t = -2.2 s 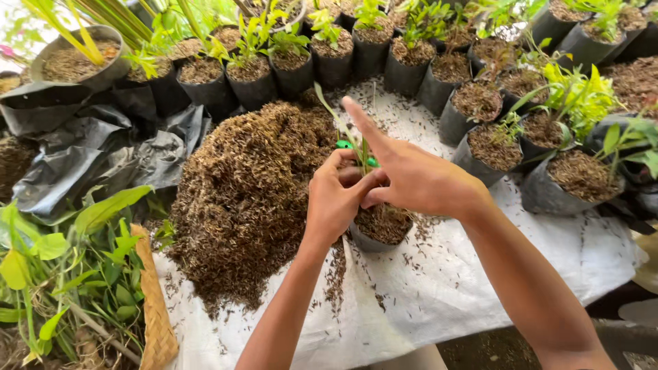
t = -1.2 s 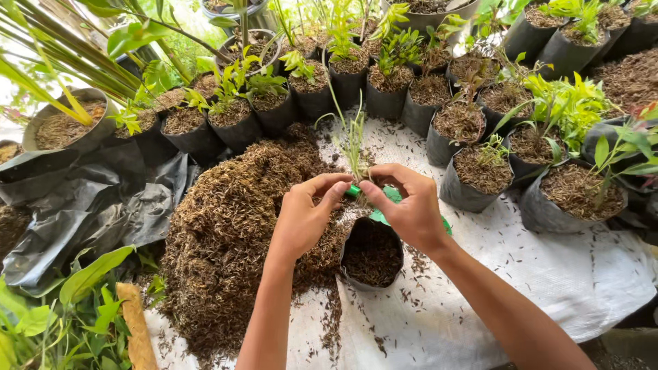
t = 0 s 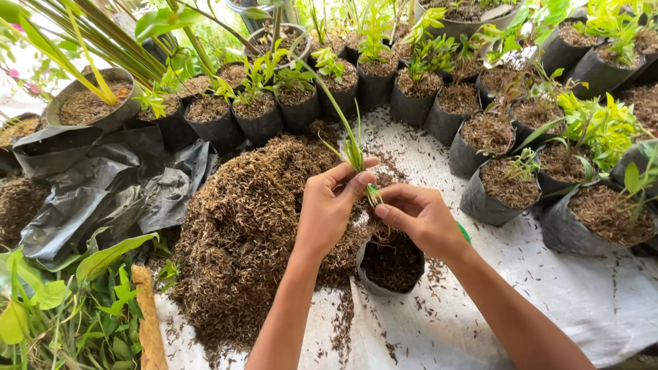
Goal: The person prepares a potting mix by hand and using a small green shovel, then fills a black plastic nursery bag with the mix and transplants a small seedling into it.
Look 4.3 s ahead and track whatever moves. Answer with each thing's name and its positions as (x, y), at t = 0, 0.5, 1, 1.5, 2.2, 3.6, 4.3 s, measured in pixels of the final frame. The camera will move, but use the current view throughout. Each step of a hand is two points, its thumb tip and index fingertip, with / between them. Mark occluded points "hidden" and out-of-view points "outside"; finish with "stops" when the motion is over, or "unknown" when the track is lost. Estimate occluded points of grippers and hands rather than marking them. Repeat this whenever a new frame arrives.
small green seedling with long thin leaves: (357, 161) (360, 182) (386, 197) (353, 197) (364, 200) (364, 240) (386, 227)
left hand: (373, 169)/(379, 157) (369, 181)/(375, 186) (396, 206)/(397, 198) (365, 204)/(371, 199) (373, 212)/(376, 198) (366, 247)/(372, 244) (384, 229)/(391, 226)
right hand: (378, 208)/(370, 198) (383, 231)/(375, 218) (409, 199)/(402, 192) (386, 259)/(389, 250) (405, 242)/(385, 223) (394, 261)/(391, 260) (421, 237)/(399, 239)

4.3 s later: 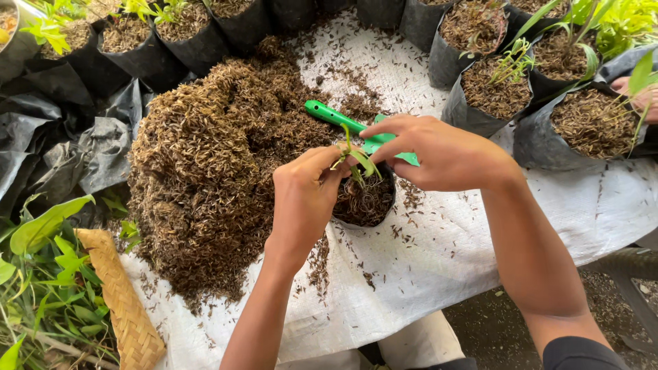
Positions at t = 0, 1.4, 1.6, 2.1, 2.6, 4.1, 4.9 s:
small green seedling with long thin leaves: (351, 156) (340, 167) (339, 159) (343, 161) (348, 157) (348, 169) (350, 172)
small green shovel: (370, 136) (370, 136) (355, 133) (352, 53) (344, 61) (427, 102) (455, 149)
left hand: (348, 159)/(355, 154) (349, 168)/(345, 166) (347, 167)/(345, 162) (350, 163)/(349, 156) (354, 163)/(350, 157) (355, 176)/(348, 174) (357, 178)/(347, 182)
right hand: (393, 163)/(368, 169) (370, 127)/(369, 120) (345, 136)/(352, 118) (353, 46)/(369, 40) (353, 40)/(365, 42) (451, 67)/(457, 75) (483, 141)/(511, 123)

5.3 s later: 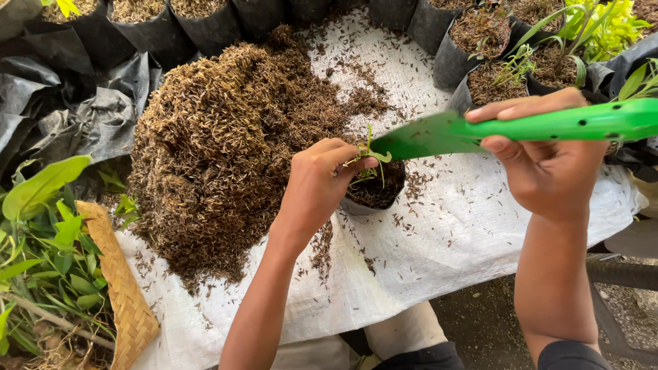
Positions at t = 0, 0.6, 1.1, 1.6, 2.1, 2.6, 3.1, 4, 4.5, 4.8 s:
small green seedling with long thin leaves: (367, 156) (371, 161) (367, 163) (364, 163) (360, 142) (359, 136) (354, 132) (378, 148) stops
small green shovel: (483, 131) (487, 148) (481, 117) (497, 139) (459, 272) (359, 229) (377, 230) (465, 112) (464, 76) (453, 81)
left hand: (374, 163)/(364, 162) (374, 170)/(376, 165) (371, 169)/(381, 165) (367, 163)/(376, 159) (370, 153)/(364, 150) (367, 143)/(358, 134) (360, 135)/(354, 126) (382, 161)/(374, 159) (382, 159)/(376, 154) (383, 156)/(374, 156)
right hand: (488, 135)/(511, 119) (482, 163)/(495, 140) (487, 129)/(497, 105) (494, 146)/(506, 132) (474, 273)/(495, 272) (349, 226)/(365, 230) (375, 228)/(384, 232) (465, 105)/(468, 106) (462, 76)/(476, 58) (452, 70)/(457, 64)

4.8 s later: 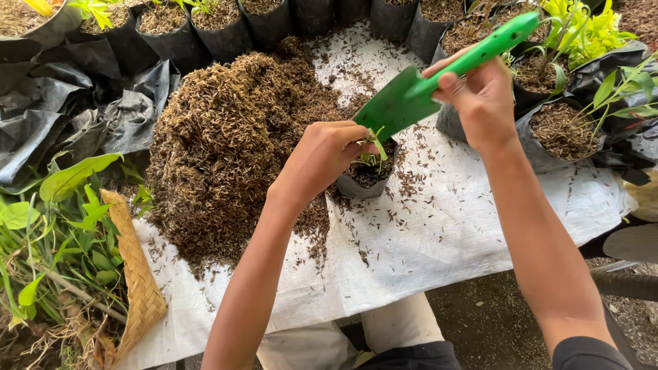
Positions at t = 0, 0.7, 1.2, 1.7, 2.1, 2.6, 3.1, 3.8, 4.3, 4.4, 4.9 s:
small green seedling with long thin leaves: (372, 142) (367, 134) (369, 135) (365, 129) (363, 126) (364, 124) (364, 129) (361, 125) (360, 124) (360, 122) (351, 123)
small green shovel: (437, 82) (455, 112) (468, 106) (462, 98) (462, 128) (463, 230) (344, 217) (393, 221) (468, 161) (466, 142) (460, 79)
left hand: (375, 149)/(366, 149) (373, 142)/(361, 139) (372, 145)/(367, 140) (372, 138)/(364, 133) (369, 134)/(356, 140) (372, 131)/(365, 133) (369, 140)/(364, 132) (368, 134)/(349, 135) (366, 135)/(353, 124) (366, 134)/(347, 133) (359, 133)/(349, 132)
right hand: (436, 72)/(441, 68) (453, 106)/(467, 99) (466, 104)/(482, 93) (471, 88)/(473, 84) (464, 119)/(474, 116) (491, 224)/(516, 228) (332, 214)/(350, 217) (414, 216)/(411, 216) (481, 143)/(484, 154) (469, 123)/(480, 134) (464, 40)/(474, 49)

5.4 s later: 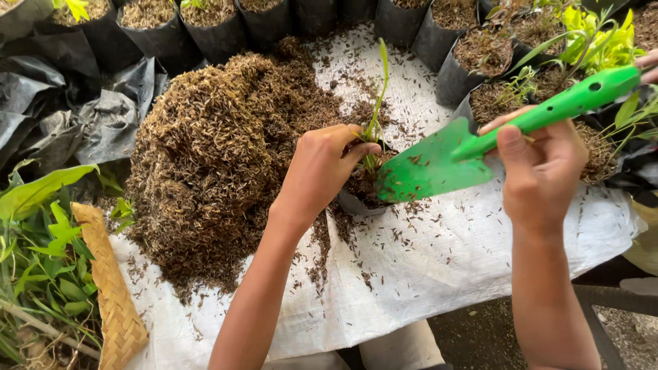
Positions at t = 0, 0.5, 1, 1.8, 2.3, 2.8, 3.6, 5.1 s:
small green seedling with long thin leaves: (370, 138) (369, 140) (351, 141) (377, 142) (379, 146) (385, 159) (383, 158) (375, 157)
small green shovel: (483, 143) (499, 170) (492, 173) (479, 177) (495, 189) (468, 113) (342, 29) (380, 112)
left hand: (379, 149)/(364, 141) (379, 154)/(367, 140) (367, 158)/(336, 137) (380, 158)/(383, 153) (376, 157)/(381, 154) (381, 166)/(380, 157) (375, 160)/(373, 161) (371, 157)/(371, 155)
right hand: (504, 123)/(506, 122) (527, 165)/(539, 163) (520, 173)/(532, 171) (496, 176)/(513, 173) (526, 187)/(540, 189) (494, 103)/(493, 101) (342, 29)/(346, 23) (383, 101)/(390, 100)

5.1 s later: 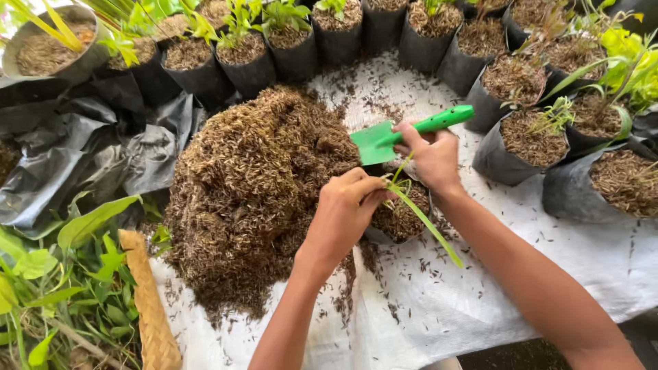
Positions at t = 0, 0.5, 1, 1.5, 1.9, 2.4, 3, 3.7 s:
small green seedling with long thin leaves: (393, 188) (408, 212) (410, 225) (399, 222) (394, 221) (388, 228) (391, 230) (388, 213)
small green shovel: (399, 136) (456, 122) (469, 156) (474, 148) (499, 150) (534, 146) (511, 191) (557, 168)
left hand: (389, 188)/(389, 186) (396, 209)/(399, 211) (399, 220)/(404, 219) (391, 218)/(400, 218) (385, 216)/(400, 215) (380, 227)/(405, 218) (380, 223)/(406, 222) (380, 214)/(387, 185)
right hand: (401, 125)/(408, 123) (463, 103)/(469, 101) (491, 144)/(494, 138) (497, 135)/(496, 128) (538, 139)/(534, 136) (566, 143)/(562, 135) (528, 203)/(528, 198) (572, 179)/(595, 167)

